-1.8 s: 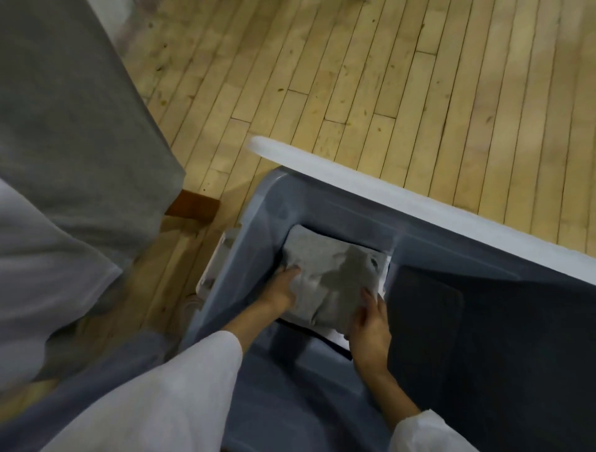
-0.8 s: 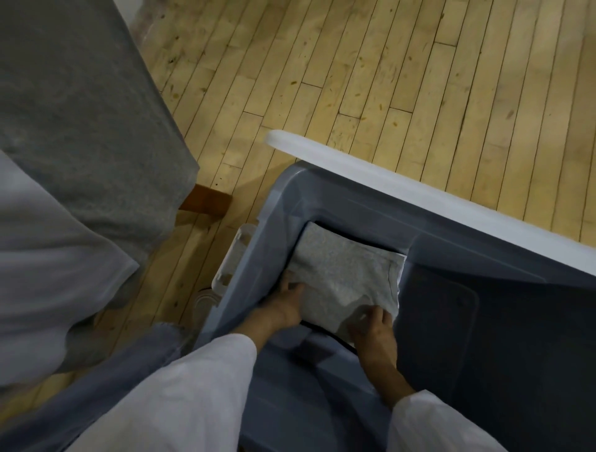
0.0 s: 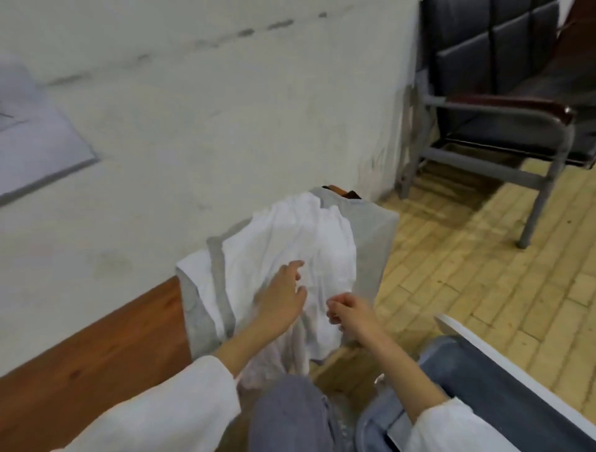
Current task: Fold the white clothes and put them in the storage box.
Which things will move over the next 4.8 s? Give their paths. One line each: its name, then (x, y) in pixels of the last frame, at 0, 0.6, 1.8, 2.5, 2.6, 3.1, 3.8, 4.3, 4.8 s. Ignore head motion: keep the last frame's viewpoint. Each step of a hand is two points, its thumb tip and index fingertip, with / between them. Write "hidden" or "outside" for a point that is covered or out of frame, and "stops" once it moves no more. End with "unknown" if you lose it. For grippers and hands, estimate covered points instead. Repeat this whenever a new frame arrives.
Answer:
white tank top: (293, 270) (279, 266) outside (74, 406) (57, 418) (35, 438) (33, 443) (37, 443) outside
left hand: (302, 282)/(302, 259) (242, 284)/(237, 288) outside (1, 411)/(12, 382) outside outside outside outside outside
right hand: (329, 303)/(327, 308) (252, 279)/(258, 282) outside (62, 353)/(94, 311) (55, 352)/(80, 311) (81, 367)/(122, 325) (74, 373)/(113, 322) (87, 368)/(123, 317) (86, 412)/(97, 376)

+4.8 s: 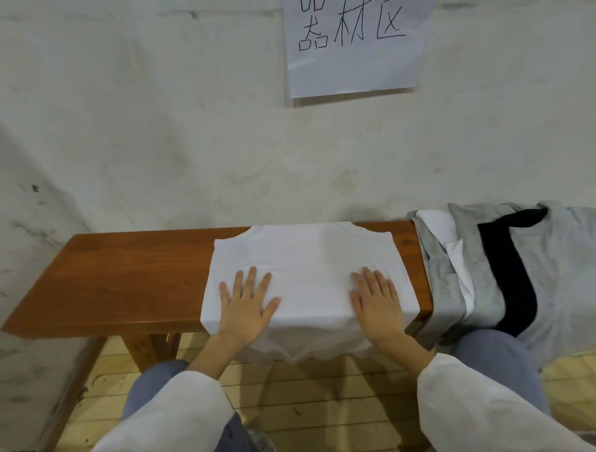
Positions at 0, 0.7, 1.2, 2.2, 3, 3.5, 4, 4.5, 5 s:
white tank top: (309, 291) (304, 289) (304, 289) (309, 315) (308, 288) (306, 283) (307, 268) stops
left hand: (276, 298)/(263, 267) (264, 369)/(263, 374) (252, 363)/(239, 353) (247, 336)/(239, 332) (202, 259)/(207, 279) (201, 265)/(205, 270) (199, 231)/(202, 239) (207, 234)/(206, 239) (208, 262)/(202, 268)
right hand: (352, 290)/(356, 268) (350, 363)/(351, 364) (368, 357)/(371, 351) (390, 323)/(393, 317) (401, 255)/(408, 275) (401, 256)/(403, 266) (408, 222)/(409, 243) (401, 225)/(405, 234) (393, 251)/(410, 249)

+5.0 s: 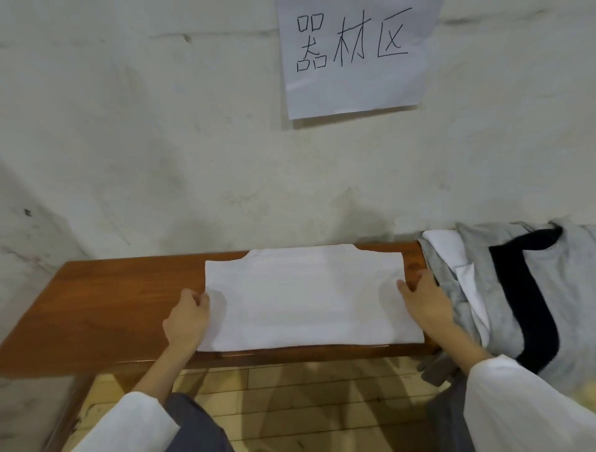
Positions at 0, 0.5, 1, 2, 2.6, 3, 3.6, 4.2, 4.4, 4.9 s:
white tank top: (309, 298) (306, 299) (308, 312) (310, 303) (320, 325) (320, 312) (322, 323) (315, 316) (315, 304) (307, 300)
left hand: (204, 293)/(198, 299) (194, 302)/(191, 310) (238, 338)/(228, 316) (209, 331)/(217, 337) (178, 317)/(194, 328) (203, 282)/(217, 286) (275, 298)/(275, 276) (176, 289)/(197, 280) (180, 269)/(197, 261) (248, 257)/(249, 249)
right hand: (400, 279)/(417, 275) (414, 303)/(422, 307) (372, 337)/(382, 301) (414, 318)/(409, 326) (480, 312)/(456, 318) (427, 266)/(415, 274) (369, 292)/(369, 282) (444, 260)/(435, 251) (440, 241)/(430, 232) (347, 250)/(358, 239)

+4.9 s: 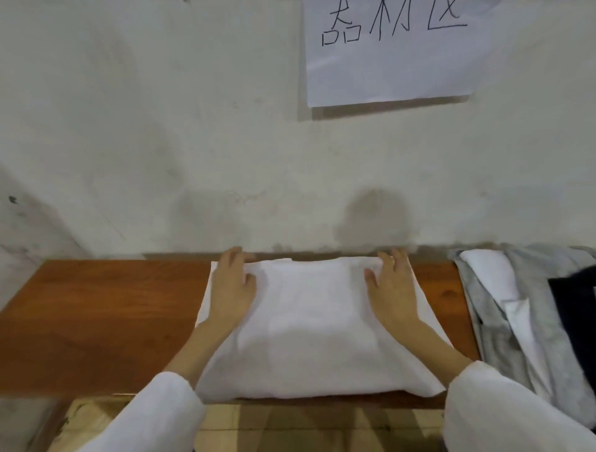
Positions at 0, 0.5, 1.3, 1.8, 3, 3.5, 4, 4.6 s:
white tank top: (317, 328) (324, 344) (324, 340) (327, 338) (319, 360) (319, 376) (334, 402) (334, 321)
left hand: (249, 271)/(251, 260) (299, 313)/(294, 279) (230, 289)/(231, 291) (312, 307)/(312, 288) (307, 378)/(302, 324) (302, 418)/(294, 341) (269, 345)/(289, 355) (281, 363)/(317, 334)
right hand: (368, 270)/(382, 256) (341, 318)/(356, 277) (398, 254)/(401, 252) (330, 324)/(361, 300) (364, 373)/(357, 323) (371, 420)/(367, 346) (401, 362)/(412, 381) (401, 361)/(380, 330)

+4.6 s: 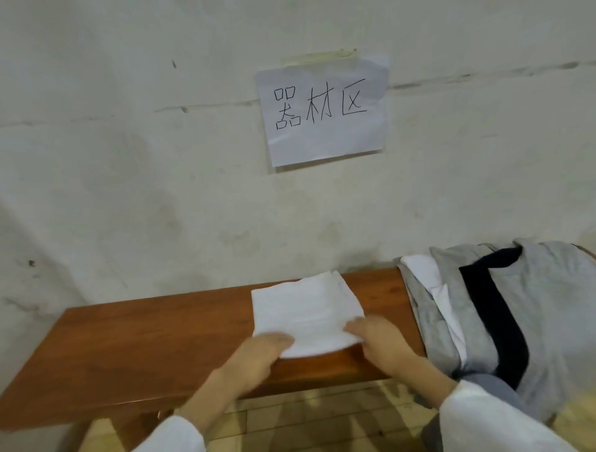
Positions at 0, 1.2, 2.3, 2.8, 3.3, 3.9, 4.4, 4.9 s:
white tank top: (307, 315) (309, 322) (303, 314) (300, 319) (303, 328) (559, 393) outside outside
left hand: (271, 352)/(296, 325) (268, 298)/(267, 297) (307, 323)/(292, 306) (264, 334)/(256, 334) (261, 331)/(258, 334) (446, 313)/(452, 292) outside outside
right hand: (358, 336)/(342, 318) (333, 289)/(337, 284) (346, 310)/(355, 300) (352, 317)/(358, 310) (345, 323)/(354, 327) outside outside outside

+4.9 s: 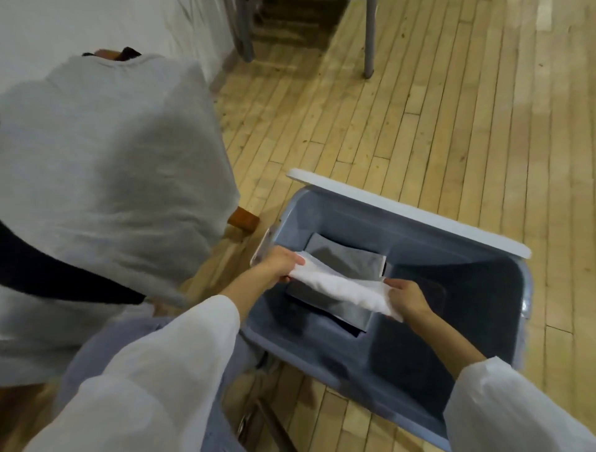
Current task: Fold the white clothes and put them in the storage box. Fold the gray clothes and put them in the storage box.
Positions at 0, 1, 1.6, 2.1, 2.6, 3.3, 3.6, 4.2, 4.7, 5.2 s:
white tank top: (343, 288) (341, 273) (342, 272) (341, 272) hidden hidden hidden hidden hidden hidden
gray tank top: (116, 172) (116, 172) (116, 172) (116, 172) (116, 172) (95, 152) (6, 206) outside outside outside
left hand: (295, 267)/(303, 263) (295, 286)/(294, 280) (300, 308)/(310, 299) (271, 228)/(281, 231) outside outside outside outside outside outside
right hand: (390, 294)/(385, 285) (368, 312)/(372, 283) (330, 296)/(358, 266) (282, 219)/(277, 223) (22, 202)/(29, 195) (29, 165)/(24, 152) outside outside outside outside

